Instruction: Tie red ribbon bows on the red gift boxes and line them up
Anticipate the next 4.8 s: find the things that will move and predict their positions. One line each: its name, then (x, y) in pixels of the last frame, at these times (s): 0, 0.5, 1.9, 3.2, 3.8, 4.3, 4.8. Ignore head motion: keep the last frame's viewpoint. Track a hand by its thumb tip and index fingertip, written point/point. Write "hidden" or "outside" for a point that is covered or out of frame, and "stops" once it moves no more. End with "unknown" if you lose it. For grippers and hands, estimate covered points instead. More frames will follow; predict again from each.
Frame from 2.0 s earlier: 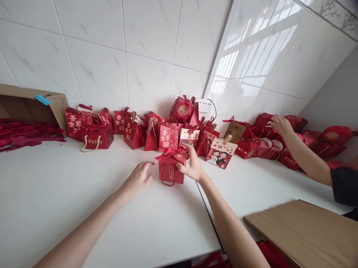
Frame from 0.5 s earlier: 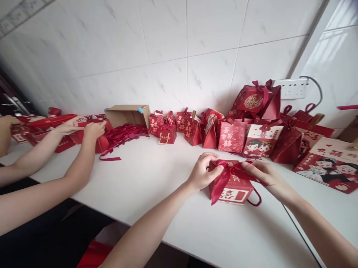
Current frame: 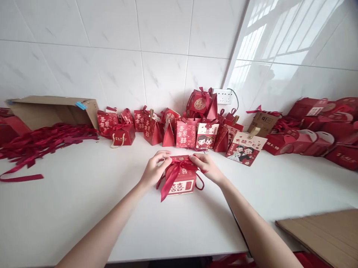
red gift box with cord handles: (180, 177) (181, 179) (180, 201) (187, 205) (187, 208) (189, 215) (187, 214)
red satin ribbon: (175, 166) (178, 168) (180, 181) (186, 185) (185, 186) (192, 181) (195, 175)
left hand: (171, 159)/(170, 163) (168, 157)/(159, 167) (129, 96)/(119, 124) (180, 176)/(179, 178) (179, 172)/(180, 176) (178, 168)/(176, 171) (156, 140)/(154, 134)
right hand: (188, 156)/(195, 166) (191, 169)/(197, 179) (235, 108)/(234, 138) (189, 178)/(188, 179) (185, 180)/(190, 181) (200, 171)/(206, 176) (233, 128)/(223, 135)

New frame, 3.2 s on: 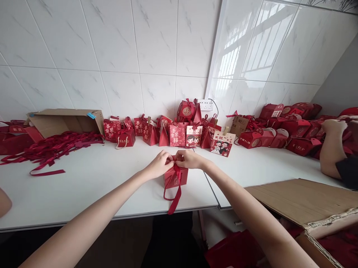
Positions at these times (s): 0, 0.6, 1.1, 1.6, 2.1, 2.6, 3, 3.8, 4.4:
red satin ribbon: (176, 167) (175, 166) (178, 160) (177, 150) (173, 141) (173, 136) (172, 131) (170, 130) (173, 134)
left hand: (172, 161)/(171, 163) (171, 158)/(172, 161) (170, 155)/(169, 157) (154, 134)/(153, 131) (163, 114)/(162, 118) (175, 113)/(171, 119) (178, 123)/(176, 123) (174, 114)/(175, 124) (176, 119)/(177, 129)
right hand: (178, 162)/(178, 162) (174, 161)/(178, 162) (182, 151)/(187, 156) (195, 123)/(193, 128) (180, 119)/(179, 126) (179, 116)/(181, 121) (173, 119)/(182, 118) (172, 133)/(172, 137) (175, 136)/(179, 132)

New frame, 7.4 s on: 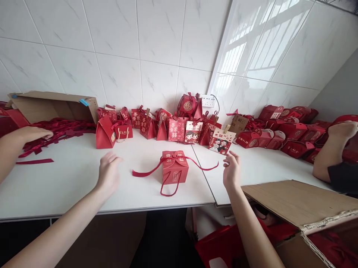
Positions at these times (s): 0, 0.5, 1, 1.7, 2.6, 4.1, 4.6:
red gift box with cord handles: (175, 167) (175, 168) (172, 195) (174, 194) (173, 195) (169, 196) (168, 196)
red satin ribbon: (175, 158) (175, 159) (173, 188) (175, 184) (170, 175) (166, 177) (166, 177)
right hand: (223, 155)/(225, 152) (184, 155)/(188, 167) (190, 186)/(199, 191) (193, 177)/(194, 184) (175, 176)/(173, 174) (168, 176)/(177, 177) (172, 180)/(178, 181)

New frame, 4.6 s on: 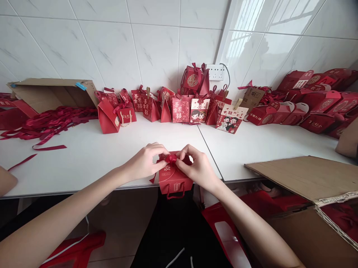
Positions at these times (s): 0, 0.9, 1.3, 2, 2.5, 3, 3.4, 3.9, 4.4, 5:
red satin ribbon: (172, 159) (173, 160) (175, 160) (176, 162) (178, 165) (174, 164) stops
left hand: (167, 160)/(167, 163) (172, 153)/(171, 160) (175, 151)/(173, 158) (168, 156)/(164, 164) (168, 160)/(161, 168) (166, 167)/(159, 173) (164, 171)/(156, 175) (167, 161)/(162, 170) (168, 162)/(162, 168) (163, 164)/(155, 171)
right hand: (177, 160)/(183, 162) (181, 157)/(182, 160) (182, 156)/(182, 157) (190, 164)/(185, 167) (195, 170)/(194, 171) (177, 170)/(189, 177) (178, 168)/(190, 171) (178, 167)/(190, 175) (178, 166)/(187, 173) (186, 165)/(194, 170)

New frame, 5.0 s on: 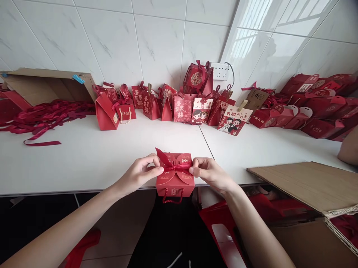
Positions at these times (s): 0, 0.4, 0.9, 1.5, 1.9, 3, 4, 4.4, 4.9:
red gift box with cord handles: (175, 175) (175, 175) (175, 175) (176, 175) (174, 175) (187, 162) (186, 164) (183, 169) (180, 175)
red satin ribbon: (175, 167) (175, 167) (175, 167) (175, 167) (174, 165) (187, 150) (190, 153) (185, 159) (179, 163)
left hand: (163, 166)/(154, 173) (162, 165)/(153, 174) (162, 168)/(151, 174) (162, 167)/(152, 175) (164, 177)/(153, 154) (173, 143)/(176, 139) (188, 147)/(188, 148) (184, 155)/(181, 158) (181, 162)/(178, 163)
right hand: (188, 169)/(196, 174) (192, 168)/(199, 174) (191, 168)/(201, 173) (191, 168)/(202, 172) (210, 152)/(194, 149) (200, 173)/(203, 158) (182, 177)/(175, 179) (209, 158)/(205, 166) (197, 177)/(207, 191)

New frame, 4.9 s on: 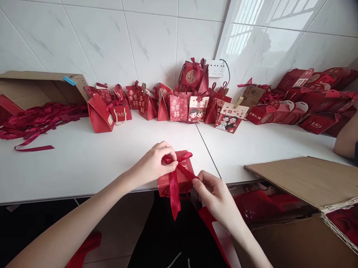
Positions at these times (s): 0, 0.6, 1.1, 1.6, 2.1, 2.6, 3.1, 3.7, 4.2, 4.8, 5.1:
left hand: (177, 162)/(174, 164) (172, 158)/(173, 148) (165, 155)/(168, 156) (165, 154)/(159, 163) (168, 150)/(170, 159) (166, 155)/(160, 165) (168, 154)/(162, 159) (176, 163)/(173, 164) (177, 161)/(173, 163) (161, 153)/(155, 156) (163, 157)/(156, 165)
right hand: (193, 178)/(203, 192) (218, 185)/(217, 185) (178, 167)/(174, 157) (179, 168)/(175, 161) (179, 168)/(174, 160) (191, 169)/(192, 159) (199, 156)/(194, 176) (202, 158)/(200, 178) (185, 192)/(184, 213) (186, 146)/(193, 162) (183, 152)/(190, 164)

